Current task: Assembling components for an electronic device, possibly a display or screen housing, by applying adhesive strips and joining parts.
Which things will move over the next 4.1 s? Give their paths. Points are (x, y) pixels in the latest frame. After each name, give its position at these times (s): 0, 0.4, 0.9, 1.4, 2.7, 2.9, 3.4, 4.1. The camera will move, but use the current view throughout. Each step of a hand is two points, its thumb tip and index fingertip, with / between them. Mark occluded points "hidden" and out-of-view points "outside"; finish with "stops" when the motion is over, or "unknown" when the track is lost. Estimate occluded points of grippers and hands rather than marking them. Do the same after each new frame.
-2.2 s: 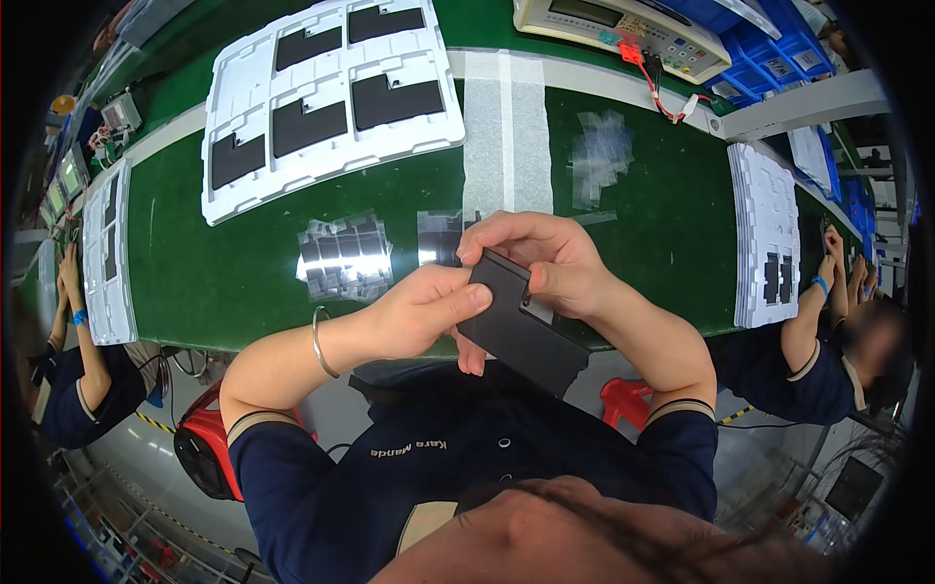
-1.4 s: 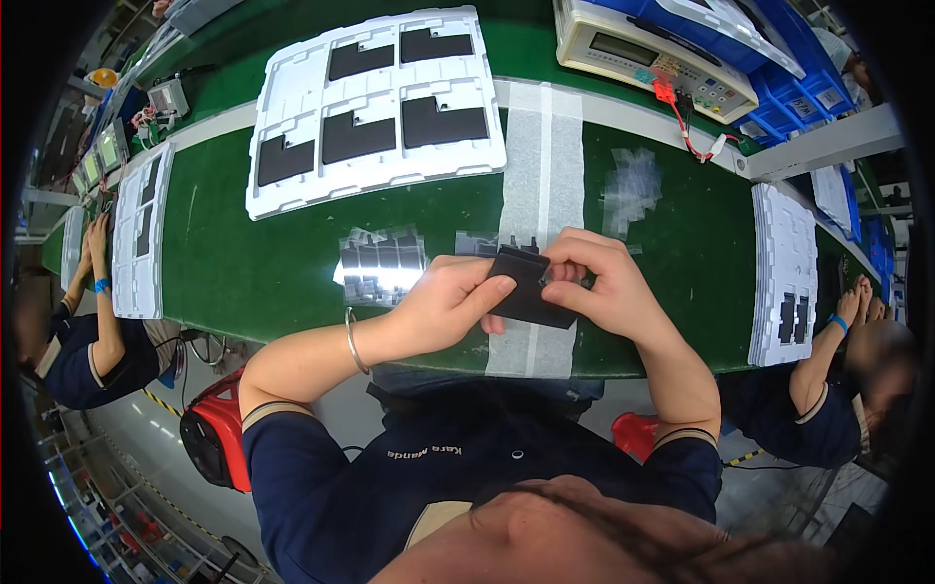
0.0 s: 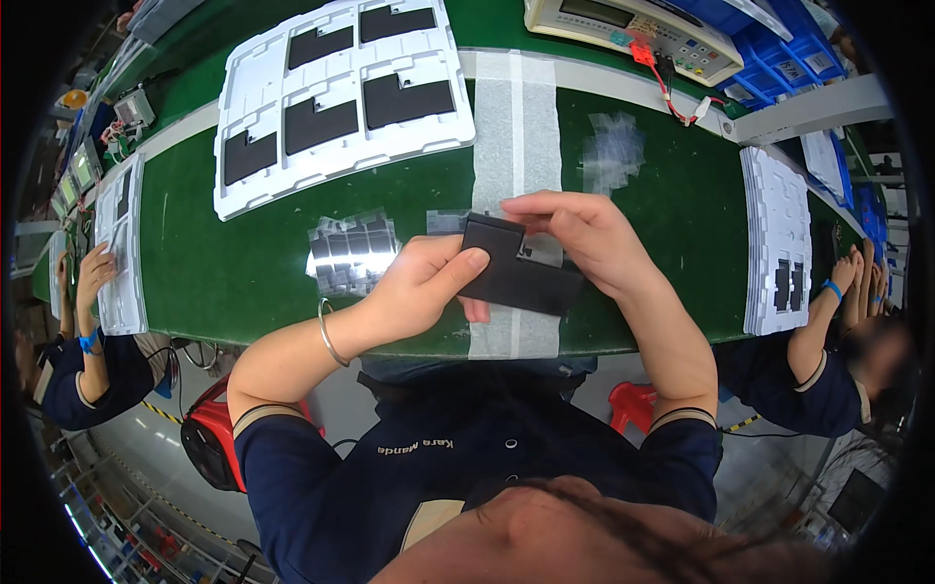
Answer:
black L-shaped battery: (511, 273) (521, 292) (501, 280) (507, 270) (504, 255) (503, 249) (504, 248) (583, 222)
left hand: (481, 255)/(487, 284) (483, 261)/(495, 299) (477, 255)/(481, 284) (488, 260)/(487, 273) (482, 250)/(504, 244) (478, 242)/(501, 237) (479, 239)/(501, 237) (467, 306)/(494, 266)
right hand: (551, 218)/(504, 214) (546, 238)/(473, 225) (536, 215)/(526, 232) (528, 226)/(528, 244) (522, 265)/(508, 206) (522, 254)/(510, 186) (520, 254)/(504, 199) (601, 262)/(590, 248)

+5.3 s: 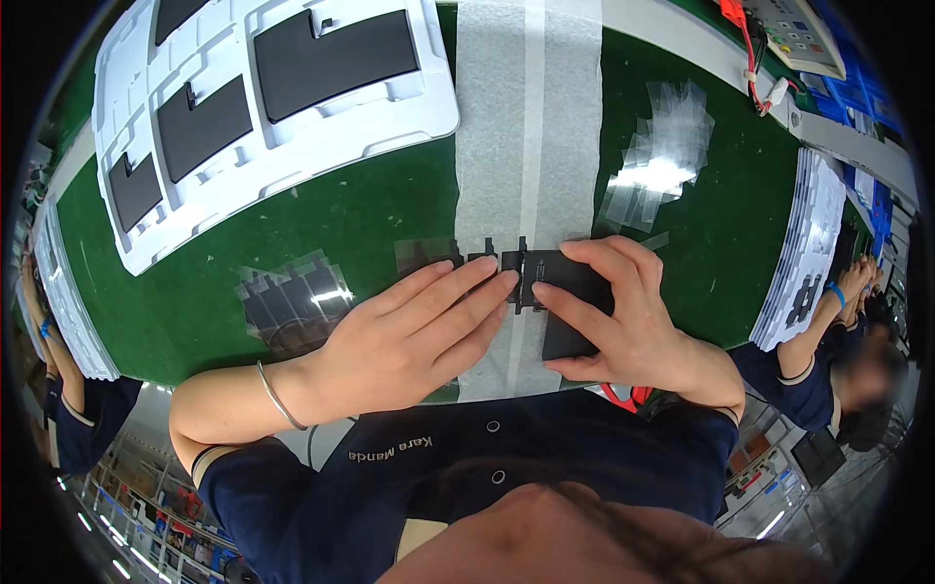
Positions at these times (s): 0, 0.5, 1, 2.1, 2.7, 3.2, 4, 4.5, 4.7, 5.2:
black L-shaped battery: (573, 296) (571, 297) hidden (572, 294) (553, 371) (497, 410) (525, 422) (518, 412) (519, 410) (522, 399)
clear film with a row of black adhesive strips: (465, 260) (465, 260) (465, 260) (465, 260) (540, 273) (551, 344) (542, 325) stops

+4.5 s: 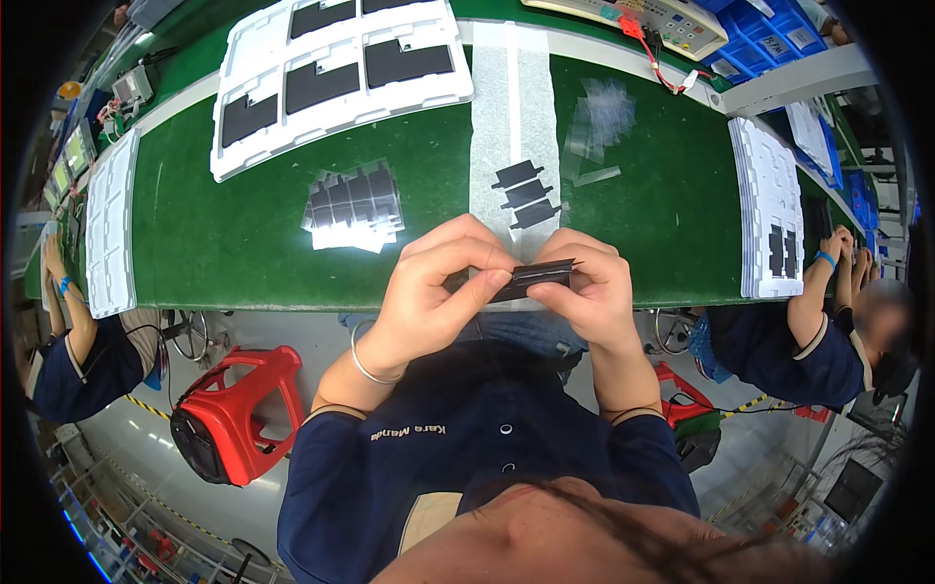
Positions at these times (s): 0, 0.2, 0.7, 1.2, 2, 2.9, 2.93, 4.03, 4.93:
black L-shaped battery: (519, 282) (520, 280) (521, 251) (544, 222) (503, 287) (518, 256) (515, 251) (491, 247) (484, 246)
left hand: (502, 275)/(511, 270) (505, 281)/(510, 273) (511, 251)/(509, 257) (577, 318)/(529, 204) (476, 299)/(466, 234) (455, 254)/(396, 177) (459, 257)/(416, 187) (452, 240)/(461, 212) (445, 242)/(474, 218)
right hand: (529, 295)/(537, 277) (525, 294)/(532, 276) (517, 265)/(532, 246) (538, 230)/(550, 215) (539, 267)/(548, 253) (532, 257)/(540, 246) (536, 252)/(543, 241) (533, 261)/(546, 222) (567, 191)/(528, 209)

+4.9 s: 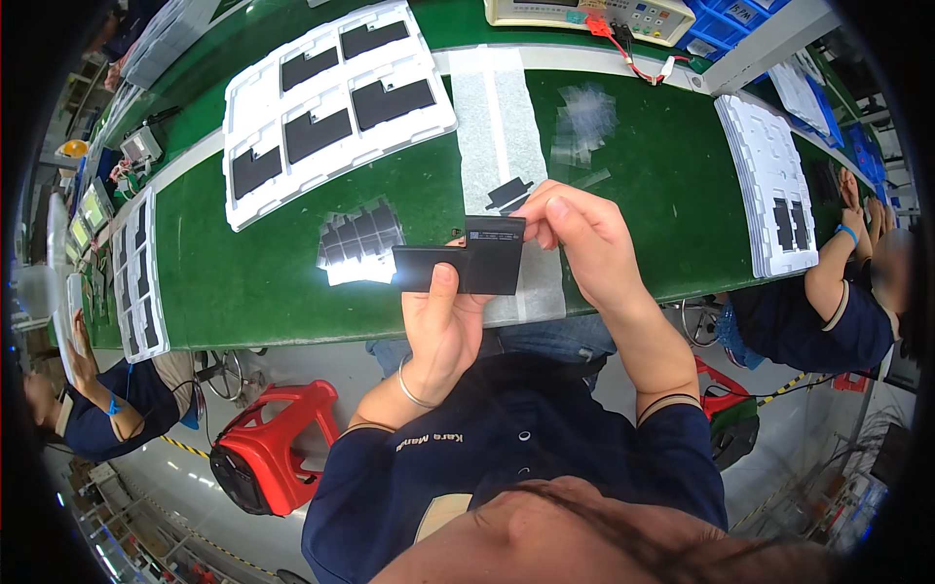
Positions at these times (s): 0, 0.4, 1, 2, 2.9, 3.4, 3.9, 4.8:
black L-shaped battery: (472, 264) (473, 271) (289, 107) (261, 84) (248, 98) (248, 98) (248, 98) hidden
clear film with a row of black adhesive strips: (511, 197) (511, 197) (511, 197) (522, 214) stops
white plastic battery tray: hidden hidden outside outside outside outside (366, 132) (326, 96)
left hand: (441, 265)/(467, 239) (455, 280)/(466, 253) (294, 127)/(283, 121) (284, 77)/(274, 81) outside (528, 105)/(524, 81) (200, 248)/(228, 200) (243, 179)/(239, 174)
right hand: (547, 201)/(515, 223) (515, 235)/(524, 233) (560, 127)/(561, 134) (525, 210)/(529, 205) (562, 139)/(559, 113) (611, 63)/(587, 25) (532, 111)/(507, 79) (433, 54)/(442, 49)

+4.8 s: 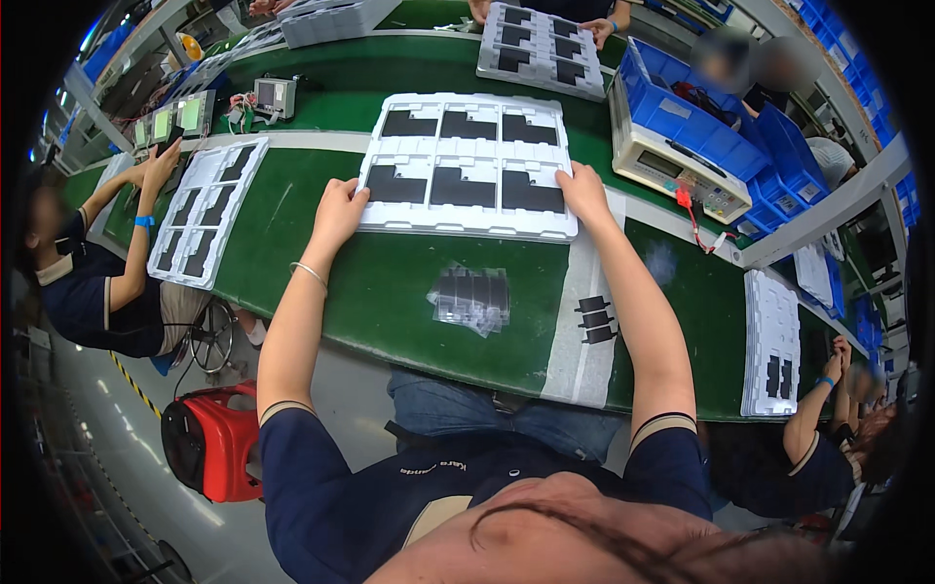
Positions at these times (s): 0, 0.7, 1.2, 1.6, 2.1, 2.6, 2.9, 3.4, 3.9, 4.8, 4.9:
clear film with a row of black adhesive strips: (596, 318) (596, 318) (601, 331) (576, 315) stops
white plastic battery tray: (467, 164) (464, 168) (464, 168) (464, 168) (464, 168) (461, 168) (467, 164) (444, 155) stops
white plastic battery tray: (541, 48) (541, 48) (541, 48) (541, 48) (541, 48) (541, 48) (541, 48) (541, 48) (414, 30) (277, 267) (276, 277)
left hand: (366, 189)/(361, 183) (479, 312)/(496, 272) (583, 328)/(592, 285) (576, 330)/(586, 291) (565, 284)/(574, 263) (369, 179)/(350, 184) (375, 158)/(362, 157) (363, 71)/(371, 97) (386, 65)/(386, 66) (285, 331)/(286, 303) (274, 347)/(280, 321)
right hand: (558, 173)/(562, 171) (596, 316)/(578, 267) (597, 356)/(584, 317) (586, 349)/(594, 307) (598, 338)/(591, 326) (581, 241)/(576, 219) (562, 204)/(564, 186) (576, 212)/(574, 196) (579, 208)/(577, 191) (470, 197)/(440, 166) (462, 190)/(431, 162)

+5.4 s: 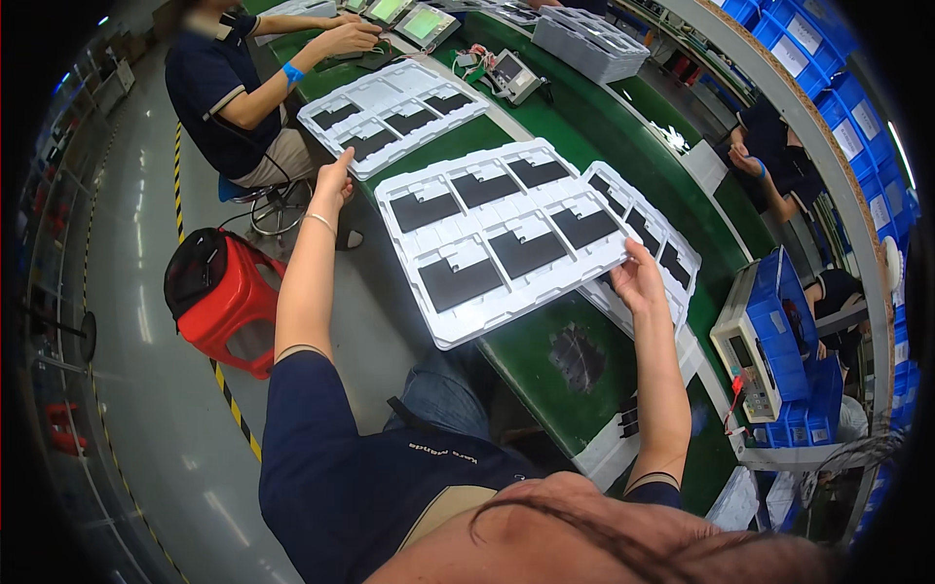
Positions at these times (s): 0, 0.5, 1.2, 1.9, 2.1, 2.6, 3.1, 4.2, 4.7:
clear film with a row of black adhesive strips: (630, 418) (630, 418) (630, 418) (630, 418) (630, 418) (630, 418) (630, 418) (628, 415) (625, 439)
white plastic battery tray: (504, 234) (497, 231) (436, 218) (444, 241) (438, 237) (444, 235) (452, 218) hidden hidden
white plastic battery tray, partly filled: (392, 115) (391, 114) (424, 149) (432, 178) (430, 177) (426, 177) (418, 174) (396, 125) (396, 125)
left hand: (351, 150)/(350, 168) (347, 138)/(345, 134) (349, 182)/(349, 172) (377, 226)/(358, 211) (369, 216)/(352, 195) (364, 215)/(365, 208) (349, 196)/(349, 194) (562, 318)/(580, 306) (650, 442)/(654, 439)
right hand: (627, 239)/(619, 238) (611, 239)/(605, 233) (538, 170)/(528, 172) (481, 200)/(497, 187) (451, 220)/(469, 198) (514, 229)/(507, 208) (668, 369)/(659, 348) (574, 461)/(616, 417) (633, 452)/(632, 444)

